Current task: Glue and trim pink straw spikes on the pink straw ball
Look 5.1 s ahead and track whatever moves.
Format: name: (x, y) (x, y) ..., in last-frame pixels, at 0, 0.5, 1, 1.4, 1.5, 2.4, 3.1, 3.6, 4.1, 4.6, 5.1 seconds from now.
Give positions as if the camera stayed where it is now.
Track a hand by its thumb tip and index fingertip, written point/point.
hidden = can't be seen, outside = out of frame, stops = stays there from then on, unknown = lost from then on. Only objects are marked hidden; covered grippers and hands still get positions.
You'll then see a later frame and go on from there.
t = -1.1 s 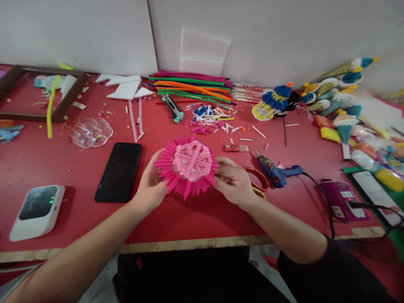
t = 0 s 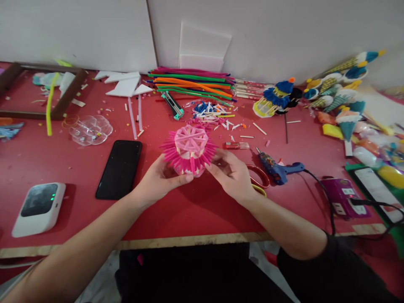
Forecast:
pink spiky straw ball: (189, 150) (190, 154) (190, 156) (189, 156) (188, 156) (188, 155) (189, 158) (191, 159) (191, 160) (192, 161) (194, 164)
left hand: (196, 176)/(187, 160) (185, 180)/(172, 147) (183, 170)/(177, 143) (182, 173)/(180, 157) (183, 172)/(179, 159) (179, 167)/(177, 159) (172, 151)/(164, 146) (176, 163)/(169, 141) (181, 169)/(172, 142) (181, 170)/(173, 143) (183, 172)/(175, 143)
right hand: (206, 165)/(206, 156) (209, 164)/(206, 166) (209, 163)/(202, 153) (205, 168)/(196, 159) (206, 168)/(196, 160) (207, 166)/(196, 161) (207, 158)/(207, 158) (207, 163)/(206, 162) (206, 160)/(206, 164) (204, 166)/(207, 164) (205, 168)/(209, 166)

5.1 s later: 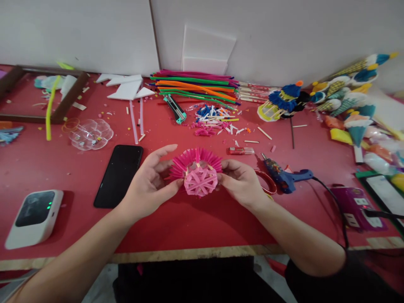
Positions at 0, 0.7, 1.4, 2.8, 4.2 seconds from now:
pink spiky straw ball: (198, 173) (187, 170) stops
scissors with red and yellow handles: (266, 184) (236, 180) (264, 174) (125, 111) (130, 119)
left hand: (187, 181)/(178, 149) (171, 157)/(168, 152) (124, 133)/(136, 140) (138, 122)/(126, 109) (178, 166)/(168, 166)
right hand: (209, 177)/(213, 174) (232, 177)/(233, 176) (248, 169)/(239, 159) (222, 167)/(216, 166) (197, 171)/(199, 176)

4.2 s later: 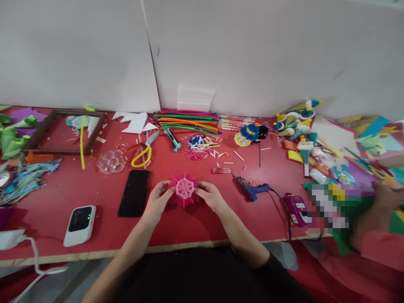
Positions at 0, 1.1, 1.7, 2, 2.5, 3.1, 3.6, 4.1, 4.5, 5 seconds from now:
pink spiky straw ball: (184, 190) (185, 191) (174, 188) (173, 187) (181, 179) (187, 184) (188, 187) stops
magenta pipe cleaner: hidden hidden hidden (178, 107) (212, 178) (203, 187) (200, 190) stops
left hand: (178, 187)/(171, 186) (190, 211)/(170, 184) (179, 203)/(162, 181) (176, 200)/(160, 177) (182, 189)/(173, 172) (186, 193)/(184, 181) (184, 196)/(184, 179) (185, 191)/(183, 180) (180, 189)/(179, 180) (178, 188)/(178, 184)
right hand: (191, 189)/(193, 192) (171, 118)/(172, 111) (176, 106)/(171, 106) (190, 111)/(179, 108) (214, 181)/(206, 177) (204, 190)/(195, 190) (202, 193)/(192, 195) (200, 195)/(190, 197) (200, 193)/(193, 193) (208, 189)/(196, 192)

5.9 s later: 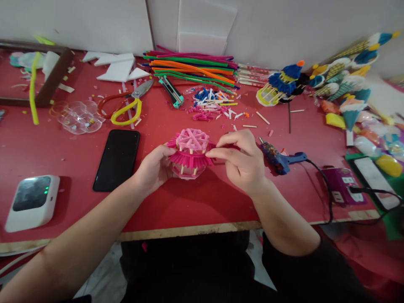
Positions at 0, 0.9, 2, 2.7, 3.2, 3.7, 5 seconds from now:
pink spiky straw ball: (191, 151) (190, 150) (171, 125) (165, 128) (167, 125) (176, 131) (176, 129)
magenta pipe cleaner: (215, 161) (215, 161) (213, 206) stops
blue hot glue gun: (278, 159) (278, 159) (278, 159) (336, 115) (250, 152) (234, 167) (227, 168)
left hand: (178, 150)/(181, 151) (177, 152)/(185, 145) (189, 150)/(167, 122) (191, 151)/(182, 134) (189, 150)/(171, 127) (191, 158)/(173, 134) (189, 155)/(169, 136)
right hand: (224, 148)/(204, 158) (222, 152)/(204, 158) (261, 137)/(253, 134) (321, 125)/(332, 124) (237, 149)/(235, 147) (225, 168)/(224, 163) (226, 167)/(226, 164)

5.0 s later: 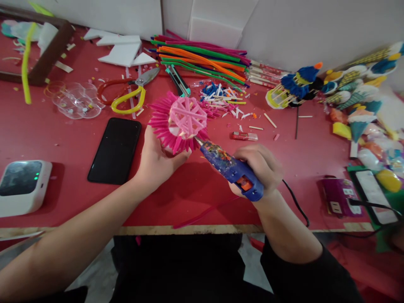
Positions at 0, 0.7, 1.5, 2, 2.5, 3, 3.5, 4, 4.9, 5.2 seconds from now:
blue hot glue gun: (232, 169) (239, 166) (237, 168) (240, 165) (242, 164) (244, 162) (247, 165) (245, 172) (248, 167) (250, 165)
left hand: (191, 152)/(172, 130) (193, 152)/(174, 126) (195, 153)/(174, 126) (195, 154)/(173, 125) (190, 153)/(174, 124) (189, 152)/(167, 118) (196, 156)/(178, 120) (194, 157)/(183, 129) (190, 154)/(176, 119) (185, 155)/(167, 122)
right hand: (230, 169)/(230, 165) (233, 163)/(233, 162) (232, 168)/(234, 169) (235, 166)/(239, 169) (238, 164)/(244, 169) (239, 160)/(239, 161) (237, 165)/(239, 165) (236, 168)/(238, 170) (240, 167)/(245, 170) (241, 166)/(247, 170)

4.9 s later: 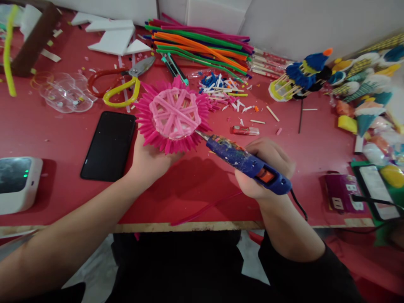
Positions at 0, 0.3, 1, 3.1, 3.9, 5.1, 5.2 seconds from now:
pink spiky straw ball: (173, 116) (175, 116) (177, 117) hidden (187, 131) (192, 129) (193, 127)
magenta pipe cleaner: (211, 205) (211, 205) (211, 205) (214, 136) (213, 151) (203, 147) (204, 148)
blue hot glue gun: (247, 163) (250, 161) (250, 160) (292, 159) stops
left hand: (187, 150)/(172, 112) (182, 151)/(163, 115) (186, 151)/(172, 120) unknown
right hand: (240, 163)/(245, 167) (241, 162)/(247, 166) (243, 157)/(248, 166) (219, 138)/(204, 142) (217, 148)/(196, 153) (212, 148)/(198, 157) (212, 147)/(198, 156)

